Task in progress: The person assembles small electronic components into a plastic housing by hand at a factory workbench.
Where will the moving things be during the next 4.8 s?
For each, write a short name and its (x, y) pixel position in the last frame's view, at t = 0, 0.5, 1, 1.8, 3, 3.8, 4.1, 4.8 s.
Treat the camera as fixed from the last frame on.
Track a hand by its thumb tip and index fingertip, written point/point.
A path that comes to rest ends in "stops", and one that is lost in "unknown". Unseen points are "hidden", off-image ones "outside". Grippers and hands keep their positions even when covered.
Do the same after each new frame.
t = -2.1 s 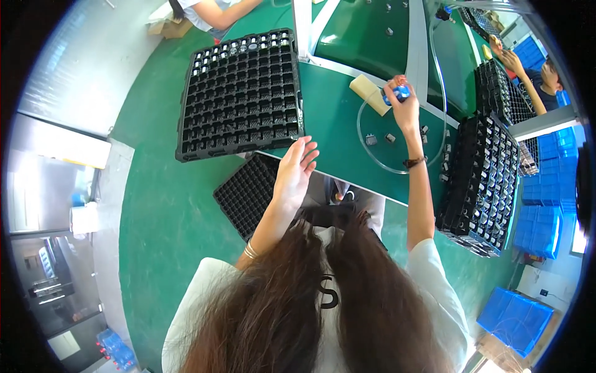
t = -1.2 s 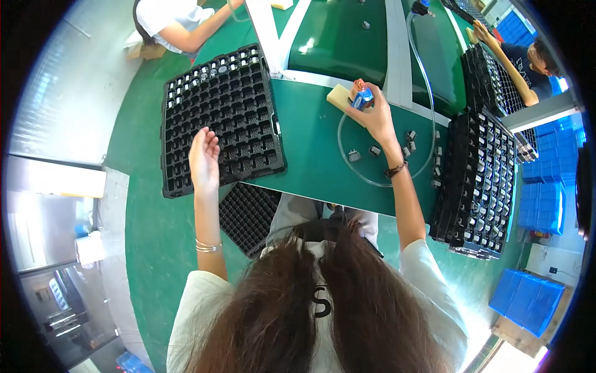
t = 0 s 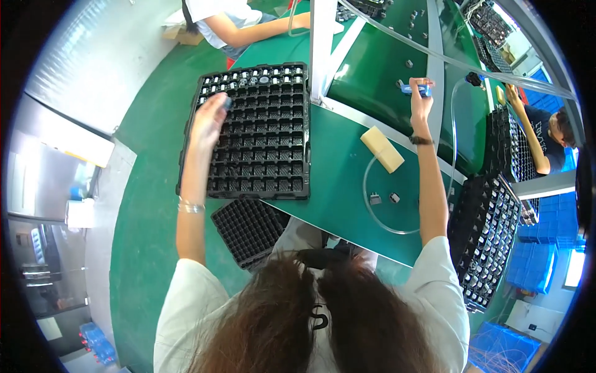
blue and tan handheld fixture: (417, 88) (403, 190) (391, 212) (387, 217) (392, 139) (386, 128) (396, 135) (389, 131)
small black and silver component: (227, 103) (362, 176) (369, 197) (365, 204) hidden hidden hidden hidden
left hand: (222, 99)/(224, 96) (347, 180)/(358, 173) (365, 209)/(367, 195) (363, 219)/(363, 204) (242, 189)/(246, 178) unknown
right hand: (410, 82)/(413, 83) (420, 185)/(403, 172) (407, 207)/(389, 193) (401, 210)/(382, 202) (379, 161)/(402, 144) (379, 139)/(390, 136) (386, 144)/(397, 143) (380, 142)/(390, 143)

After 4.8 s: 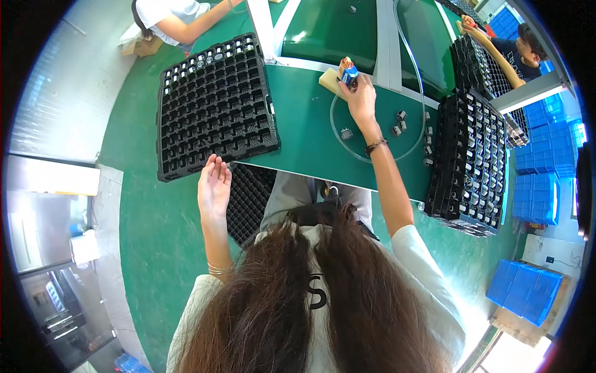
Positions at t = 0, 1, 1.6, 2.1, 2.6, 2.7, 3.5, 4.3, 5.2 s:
blue and tan handheld fixture: (348, 72) (363, 46) (365, 32) (369, 43) (362, 113) (362, 119) (347, 124) (352, 76) (359, 38)
small black and silver component: hidden hidden (166, 84) (176, 77) (328, 112) (337, 115) (326, 126) hidden hidden
left hand: (210, 164)/(212, 156) (163, 96)/(160, 96) (165, 90)/(160, 93) (173, 83)/(176, 80) (314, 114)/(317, 103) (329, 121)/(328, 110) (320, 131)/(317, 117) (260, 146)/(269, 138) (198, 75)/(197, 73)
right hand: (342, 84)/(353, 83) (351, 46)/(360, 48) (355, 29)/(364, 31) (366, 33)/(366, 37) (374, 105)/(357, 97) (375, 113)/(359, 102) (355, 114)/(342, 110) (350, 92)/(368, 69) (348, 40)/(359, 43)

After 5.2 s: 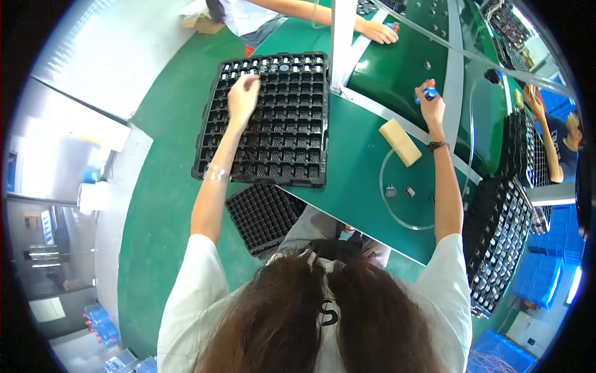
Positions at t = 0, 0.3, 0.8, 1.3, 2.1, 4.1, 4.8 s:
blue and tan handheld fixture: (427, 92) (431, 84) (435, 88) (400, 182) (388, 209) (421, 137) (412, 134)
small black and silver component: hidden hidden (316, 72) (354, 177) (366, 203) hidden hidden
left hand: (262, 82)/(262, 79) (321, 69)/(315, 68) (310, 70)/(312, 68) (345, 177)/(353, 167) (364, 202)/(366, 193) (292, 183)/(298, 178) (287, 182)/(291, 174)
right hand: (417, 91)/(425, 97) (421, 80)/(429, 85) (428, 81)/(432, 87) (418, 175)/(401, 163) (399, 207)/(384, 193) (414, 146)/(423, 144) (400, 143)/(423, 129)

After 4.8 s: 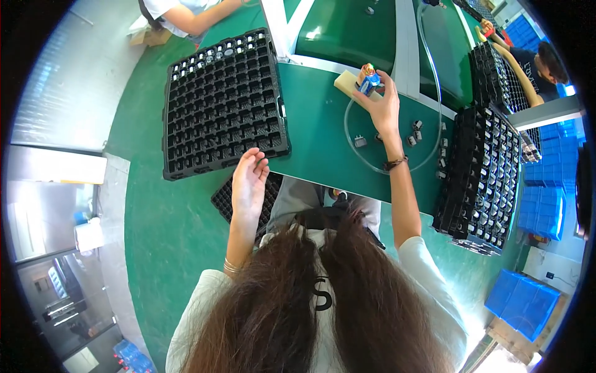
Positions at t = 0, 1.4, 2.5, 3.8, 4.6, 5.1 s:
blue and tan handheld fixture: (369, 80) (389, 43) (365, 142) (372, 76) (381, 29) (385, 50)
small black and silver component: hidden (283, 85) (337, 140) hidden hidden hidden
small black and silver component: hidden hidden hidden hidden (237, 44) (293, 106)
left hand: (250, 158)/(254, 150) (266, 82)/(285, 80) (339, 150)/(339, 132) (248, 111)/(251, 105) (228, 39)/(233, 45) (283, 105)/(295, 101)
right hand: (358, 92)/(380, 73) (390, 35)/(388, 38) (363, 139)/(350, 130) (357, 83)/(367, 73) (371, 27)/(381, 29) (394, 40)/(389, 42)

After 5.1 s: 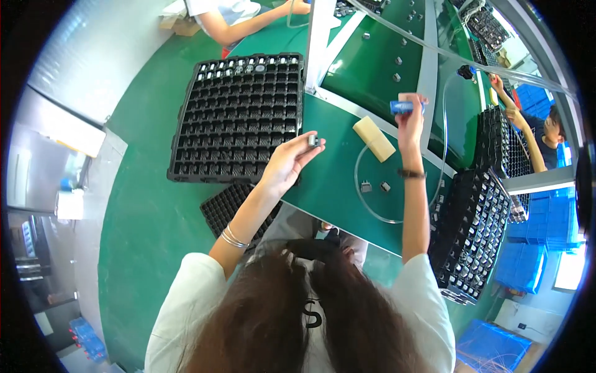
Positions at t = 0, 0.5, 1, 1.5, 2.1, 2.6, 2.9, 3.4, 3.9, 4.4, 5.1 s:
blue and tan handheld fixture: (407, 104) (381, 188) (373, 201) (394, 139) (388, 132) (398, 139) (392, 138) (386, 127) (395, 109) (402, 80) (409, 74)
small black and silver component: (314, 141) (352, 182) (351, 197) hidden hidden hidden hidden hidden hidden hidden hidden
left hand: (305, 137)/(316, 136) (351, 191)/(353, 176) (350, 206)/(350, 191) (317, 186)/(323, 175) (288, 185)/(296, 176) (286, 186)/(293, 178) (289, 189)/(296, 180) (280, 190)/(287, 181) (262, 97)/(263, 95) (265, 72)/(251, 68) (300, 125)/(311, 117)
right hand: (418, 97)/(412, 98) (392, 179)/(377, 165) (382, 195)/(364, 186) (388, 136)/(394, 133) (382, 162)/(408, 137) (389, 146)/(398, 148) (382, 146)/(393, 148) (377, 135)/(388, 141) (384, 106)/(387, 108) (394, 77)/(402, 79) (399, 69)/(408, 70)

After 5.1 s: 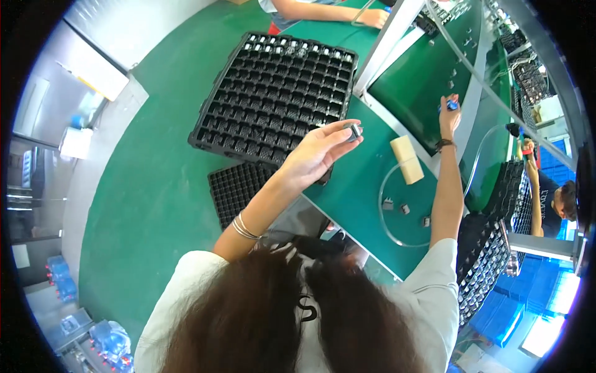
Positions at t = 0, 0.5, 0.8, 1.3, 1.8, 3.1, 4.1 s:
blue and tan handheld fixture: (451, 104) (429, 181) (411, 221) (398, 228) (393, 235) (419, 155) (437, 122)
small black and silver component: (354, 132) (372, 186) (375, 211) (369, 226) (368, 231) hidden hidden
left hand: (347, 130)/(358, 123) (360, 182)/(374, 174) (368, 213)/(374, 194) (367, 237)/(373, 205) (368, 242)/(377, 209) (301, 169)/(304, 156) (297, 60)/(292, 56)
right hand: (443, 97)/(450, 101) (447, 178)/(437, 162) (429, 218)/(418, 197) (410, 224)/(404, 209) (396, 230)/(388, 215) (403, 177)/(431, 162) (425, 119)/(433, 124)

